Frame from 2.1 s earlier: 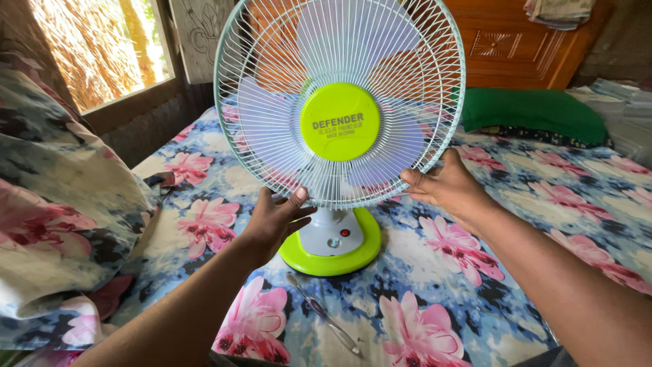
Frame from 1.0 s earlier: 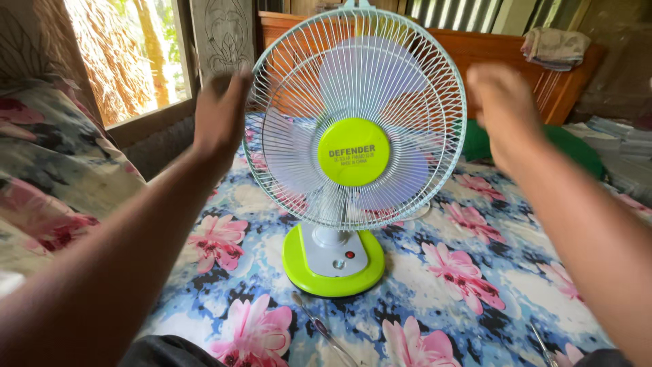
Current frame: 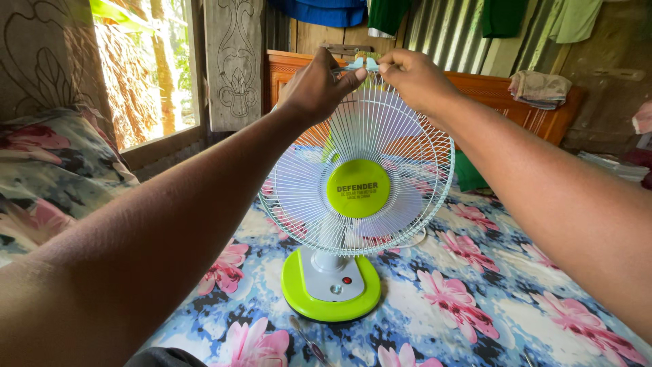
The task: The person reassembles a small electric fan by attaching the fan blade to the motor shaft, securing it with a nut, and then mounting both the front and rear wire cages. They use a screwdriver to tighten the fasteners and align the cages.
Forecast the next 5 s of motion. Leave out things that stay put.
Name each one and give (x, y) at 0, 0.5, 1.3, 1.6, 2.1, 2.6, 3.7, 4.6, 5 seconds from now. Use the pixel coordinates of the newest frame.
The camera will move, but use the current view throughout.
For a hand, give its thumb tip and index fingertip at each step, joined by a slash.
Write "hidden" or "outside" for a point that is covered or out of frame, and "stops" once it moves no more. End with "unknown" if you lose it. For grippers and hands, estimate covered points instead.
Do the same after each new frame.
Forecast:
left hand: (367, 75)/(332, 69) (336, 117)/(288, 91) (306, 130)/(267, 106) (292, 144)/(253, 137) (275, 144)/(269, 149) (255, 146)/(271, 147) (247, 170)/(286, 168) (298, 222)/(295, 207) (296, 221)/(300, 211)
right hand: (381, 67)/(379, 72) (390, 83)/(398, 78) (432, 132)/(437, 120) (440, 165)/(452, 157) (446, 171)/(456, 163) (449, 173)/(459, 160) (448, 174)/(455, 175) (434, 228)/(448, 208) (441, 230)/(443, 216)

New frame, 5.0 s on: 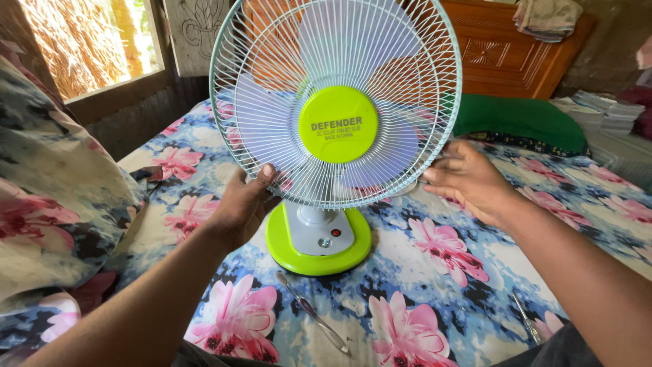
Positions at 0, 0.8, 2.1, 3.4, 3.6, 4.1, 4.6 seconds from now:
small screwdriver: (528, 321) (485, 333) (484, 126) outside outside outside outside
left hand: (270, 166)/(275, 157) (286, 191)/(278, 185) (249, 23)/(219, 13) outside outside outside outside
right hand: (430, 171)/(432, 156) (466, 297)/(467, 306) (481, 130)/(472, 135) outside outside outside outside

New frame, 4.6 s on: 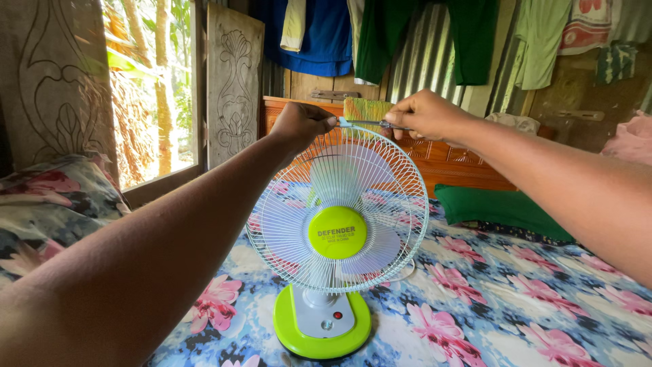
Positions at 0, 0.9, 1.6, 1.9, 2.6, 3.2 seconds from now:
right hand: (388, 120)/(387, 126) (385, 122)/(384, 121) (388, 117)/(391, 131) (388, 123)/(382, 112) (392, 120)/(384, 108) (389, 126)/(381, 114)

